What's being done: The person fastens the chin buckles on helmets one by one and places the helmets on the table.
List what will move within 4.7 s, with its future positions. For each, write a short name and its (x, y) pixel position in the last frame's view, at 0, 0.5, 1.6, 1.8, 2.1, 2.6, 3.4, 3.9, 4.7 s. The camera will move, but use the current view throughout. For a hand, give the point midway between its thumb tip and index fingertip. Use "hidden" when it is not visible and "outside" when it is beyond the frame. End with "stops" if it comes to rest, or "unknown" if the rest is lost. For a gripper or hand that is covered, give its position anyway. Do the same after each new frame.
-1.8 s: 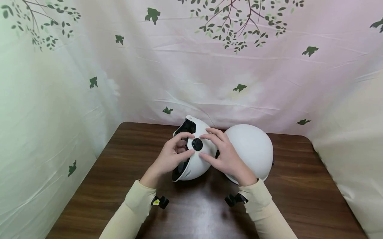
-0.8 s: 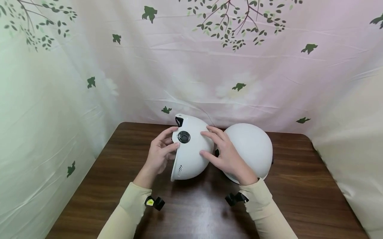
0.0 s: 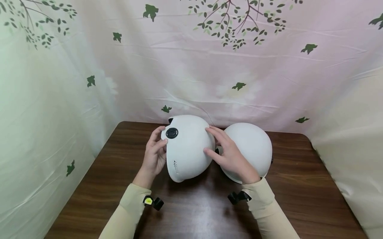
left hand: (168, 134) (169, 133) (164, 133) (165, 134) (169, 137) (171, 139) (172, 142) (187, 152) (189, 149)
right hand: (208, 140) (210, 139) (208, 143) (209, 144) (208, 145) (210, 146) (207, 146) (204, 148) (245, 139)

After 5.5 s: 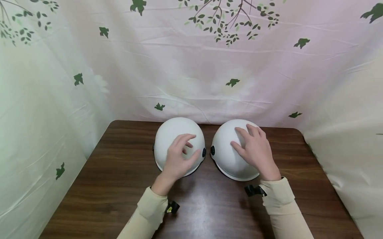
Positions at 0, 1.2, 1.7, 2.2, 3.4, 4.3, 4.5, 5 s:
left hand: (200, 145) (225, 154) (223, 152) (223, 150) (216, 145) (218, 141) stops
right hand: (238, 136) (240, 138) (241, 137) (246, 135) (254, 131) (261, 131) (254, 135) (246, 141)

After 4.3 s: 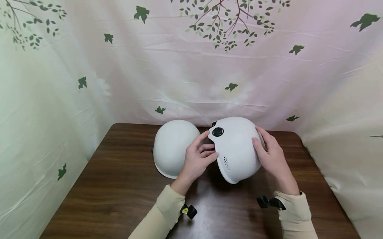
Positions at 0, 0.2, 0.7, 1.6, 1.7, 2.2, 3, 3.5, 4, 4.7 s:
white helmet with chin strap: (236, 149) (237, 149) (237, 149) (242, 150) (242, 150) (247, 150) (252, 148) (247, 147) (245, 147) (240, 147)
left hand: (217, 143) (218, 143) (219, 143) (231, 145) (231, 145) (221, 154) (217, 159) (217, 158) (218, 157) (215, 153)
right hand: (258, 133) (252, 137) (244, 142) (247, 142) (246, 141) (264, 136) (280, 131) (280, 136) (276, 140) (270, 144)

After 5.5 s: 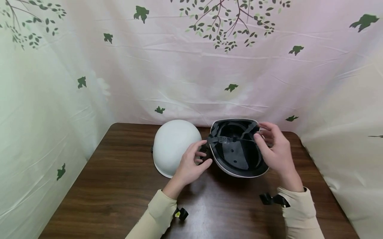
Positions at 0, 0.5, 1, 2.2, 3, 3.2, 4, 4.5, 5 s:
left hand: (212, 151) (212, 150) (213, 150) (212, 144) (214, 145) (215, 144) (214, 140) (214, 138) (213, 137)
right hand: (261, 130) (224, 135) (217, 136) (222, 138) (226, 138) (227, 140) (232, 140) (229, 138) (227, 141)

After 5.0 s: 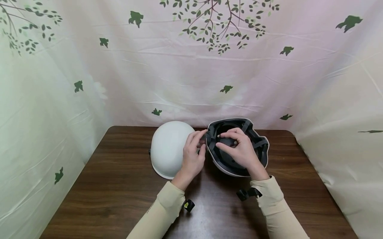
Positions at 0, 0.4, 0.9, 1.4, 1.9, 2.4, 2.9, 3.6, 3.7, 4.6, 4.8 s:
right hand: (222, 142) (220, 142) (216, 144) (215, 146) (217, 144) (218, 142) (218, 142) (223, 138) (225, 136) (222, 140) (220, 141)

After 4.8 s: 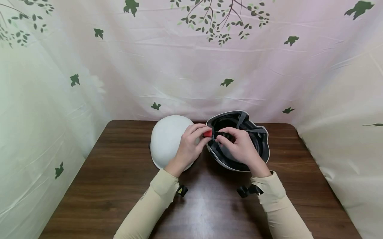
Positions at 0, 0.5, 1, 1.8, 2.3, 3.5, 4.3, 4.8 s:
left hand: (215, 134) (218, 138) (218, 137) (217, 135) (216, 136) (215, 137) (217, 138) (217, 144)
right hand: (220, 137) (218, 138) (219, 137) (218, 136) (216, 136) (218, 137) (217, 140) (217, 144)

